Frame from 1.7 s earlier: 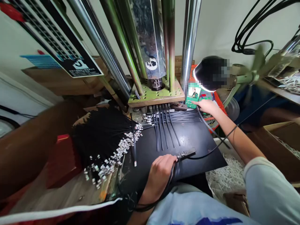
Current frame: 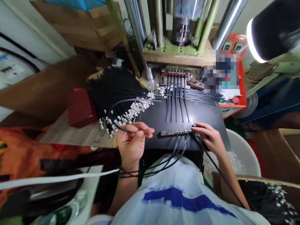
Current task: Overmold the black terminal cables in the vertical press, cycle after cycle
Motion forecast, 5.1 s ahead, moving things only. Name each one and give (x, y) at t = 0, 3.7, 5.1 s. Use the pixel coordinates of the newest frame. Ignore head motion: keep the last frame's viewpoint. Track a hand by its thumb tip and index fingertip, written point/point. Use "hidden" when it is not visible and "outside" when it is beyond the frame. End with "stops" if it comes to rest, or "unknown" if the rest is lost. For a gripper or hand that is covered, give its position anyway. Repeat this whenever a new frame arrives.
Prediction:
slotted metal jig bar: (176, 71) (156, 81) (189, 115)
bunch of black terminal cables: (176, 100) (178, 85) (184, 94)
bunch of black terminal cables: (178, 153) (183, 144) (183, 144)
left hand: (143, 131)/(143, 130) (158, 90)/(154, 93) (175, 113)/(175, 112)
right hand: (200, 132)/(193, 130) (191, 90)/(186, 88) (219, 79)/(222, 78)

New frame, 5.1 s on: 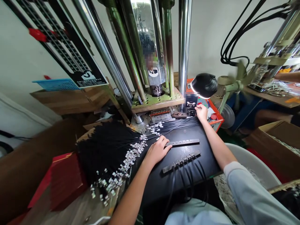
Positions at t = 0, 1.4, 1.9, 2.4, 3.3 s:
bunch of black terminal cables: (187, 179) hidden (168, 138) (169, 137) (169, 141)

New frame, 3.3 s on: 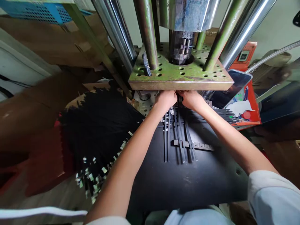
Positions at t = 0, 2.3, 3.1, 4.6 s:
bunch of black terminal cables: hidden hidden (153, 167) (189, 180)
left hand: (174, 95)/(174, 94) (99, 156)/(94, 161) (187, 189)/(196, 187) (194, 179)/(195, 183)
right hand: (182, 98)/(177, 93) (231, 193)/(231, 178) outside (203, 181)/(199, 184)

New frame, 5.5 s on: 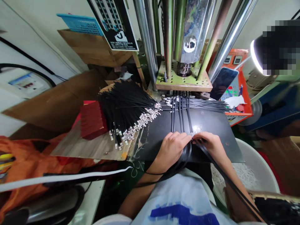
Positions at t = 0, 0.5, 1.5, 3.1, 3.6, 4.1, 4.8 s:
slotted metal jig bar: hidden hidden (182, 83) (182, 83) (182, 83) (173, 87) (156, 94)
bunch of black terminal cables: (181, 114) (181, 114) (181, 114) (181, 114) (181, 114) (180, 98) (186, 101)
bunch of black terminal cables: (187, 153) (179, 157) (202, 155) (193, 159) stops
left hand: (186, 141)/(190, 141) (175, 141)/(185, 140) (180, 124)/(188, 108) (189, 90)/(185, 88) (176, 83)/(173, 80) (175, 91)/(172, 97) (157, 97)/(154, 102)
right hand: (199, 139)/(195, 141) (168, 111)/(167, 112) (202, 137)/(201, 143) (242, 154)/(239, 150) (249, 153)/(242, 147) (184, 98)/(184, 85) (186, 108)/(187, 95)

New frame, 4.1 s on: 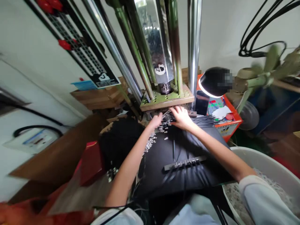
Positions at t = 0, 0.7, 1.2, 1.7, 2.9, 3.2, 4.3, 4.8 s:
slotted metal jig bar: (162, 114) (147, 125) (179, 140) (185, 148) (179, 172) stops
slotted metal jig bar: (185, 164) (185, 164) (185, 164) (185, 164) (170, 111) hidden hidden hidden
bunch of black terminal cables: (171, 122) (176, 123) (180, 125) (180, 125) hidden hidden hidden hidden
bunch of black terminal cables: (192, 184) (192, 184) (192, 184) (192, 184) (177, 136) (177, 134) (175, 135) (177, 139)
left hand: (164, 118)/(163, 123) (148, 128)/(148, 132) (177, 144)/(175, 142) (170, 153)/(171, 152) (162, 114)/(161, 112) (169, 116)/(169, 112) (169, 114)/(170, 112) unknown
right hand: (173, 122)/(170, 111) (177, 130)/(175, 118) (185, 145)/(187, 142) (195, 142)/(192, 143) (176, 104)/(174, 102) (187, 121)/(182, 120) (185, 150)/(184, 154) (173, 114)/(171, 110)

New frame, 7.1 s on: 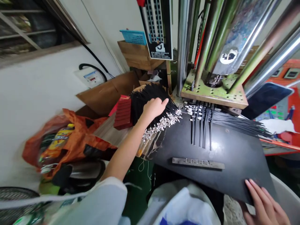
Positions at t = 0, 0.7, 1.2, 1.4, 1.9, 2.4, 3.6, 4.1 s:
bunch of black terminal cables: hidden (149, 116) (189, 140) (197, 143) (221, 153) (217, 161) (192, 180) (196, 180)
left hand: (168, 103)/(162, 110) (150, 110)/(149, 109) (223, 166)/(225, 171) (208, 188)/(210, 192) (200, 179)/(203, 176) (191, 173)/(191, 179) (188, 164)/(190, 168) (185, 163)/(187, 168)
right hand: (246, 204)/(249, 186) (250, 208)/(250, 186) (204, 169)/(200, 155) (204, 180)/(195, 168) (208, 173)/(201, 170) (222, 175)/(219, 173) (201, 170)/(194, 167) (204, 165)/(201, 169)

